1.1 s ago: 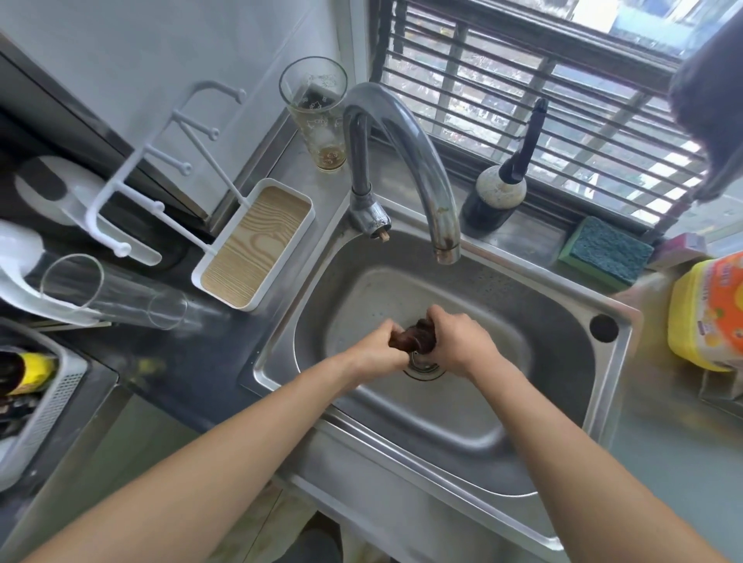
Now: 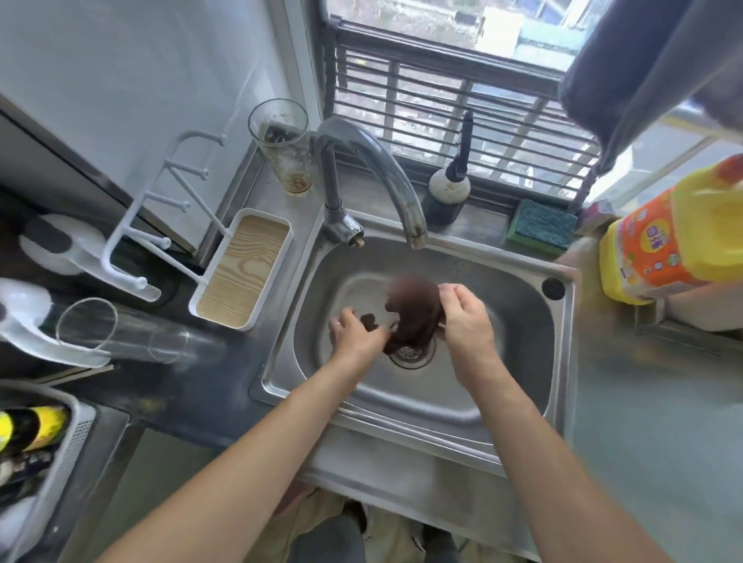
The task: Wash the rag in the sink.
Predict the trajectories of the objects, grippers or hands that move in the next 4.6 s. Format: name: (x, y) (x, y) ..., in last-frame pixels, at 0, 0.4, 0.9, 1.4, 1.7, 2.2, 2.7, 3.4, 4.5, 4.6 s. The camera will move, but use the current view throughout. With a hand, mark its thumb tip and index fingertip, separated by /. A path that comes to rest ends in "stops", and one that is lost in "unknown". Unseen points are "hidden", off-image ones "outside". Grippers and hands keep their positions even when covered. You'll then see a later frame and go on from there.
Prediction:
dark brown rag: (413, 316) (433, 300) (433, 335) (431, 346) (428, 335) (409, 319) (392, 321) (401, 305) (430, 329) (433, 324)
left hand: (388, 326)/(359, 315) (447, 309)/(453, 303) (378, 276)/(383, 307) (357, 313)/(348, 323) (380, 349)/(356, 268) (347, 325)/(321, 266) (324, 312)/(330, 289) (320, 294)/(322, 287) (416, 313)/(431, 309) (414, 305)/(430, 302)
right hand: (440, 286)/(426, 299) (470, 312)/(443, 294) (486, 293)/(478, 304) (497, 312)/(514, 310) (476, 317)/(471, 301) (487, 310)/(482, 296) (463, 322)/(454, 312) (466, 321)/(466, 304) (448, 349)/(451, 329) (448, 349)/(455, 330)

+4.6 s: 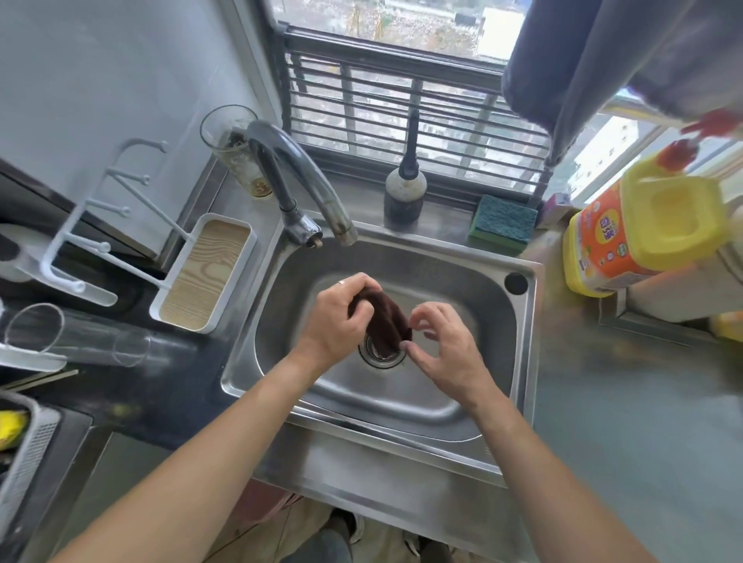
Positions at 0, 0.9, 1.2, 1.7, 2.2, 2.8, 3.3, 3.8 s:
dark brown rag: (384, 322) (335, 309) (337, 316) (373, 309) (381, 353) (447, 325) (590, 348) (596, 342)
left hand: (362, 303)/(378, 299) (320, 286)/(329, 270) (315, 294)/(330, 290) (323, 277)/(334, 279) (354, 376)/(372, 312) (424, 305)/(409, 297) (563, 334)/(560, 300) (556, 341)/(570, 328)
right hand: (403, 346)/(408, 327) (358, 361)/(338, 331) (365, 342)/(364, 340) (415, 286)/(419, 291) (389, 378)/(389, 339) (483, 321)/(483, 315) (635, 350)/(645, 351) (629, 350)/(633, 351)

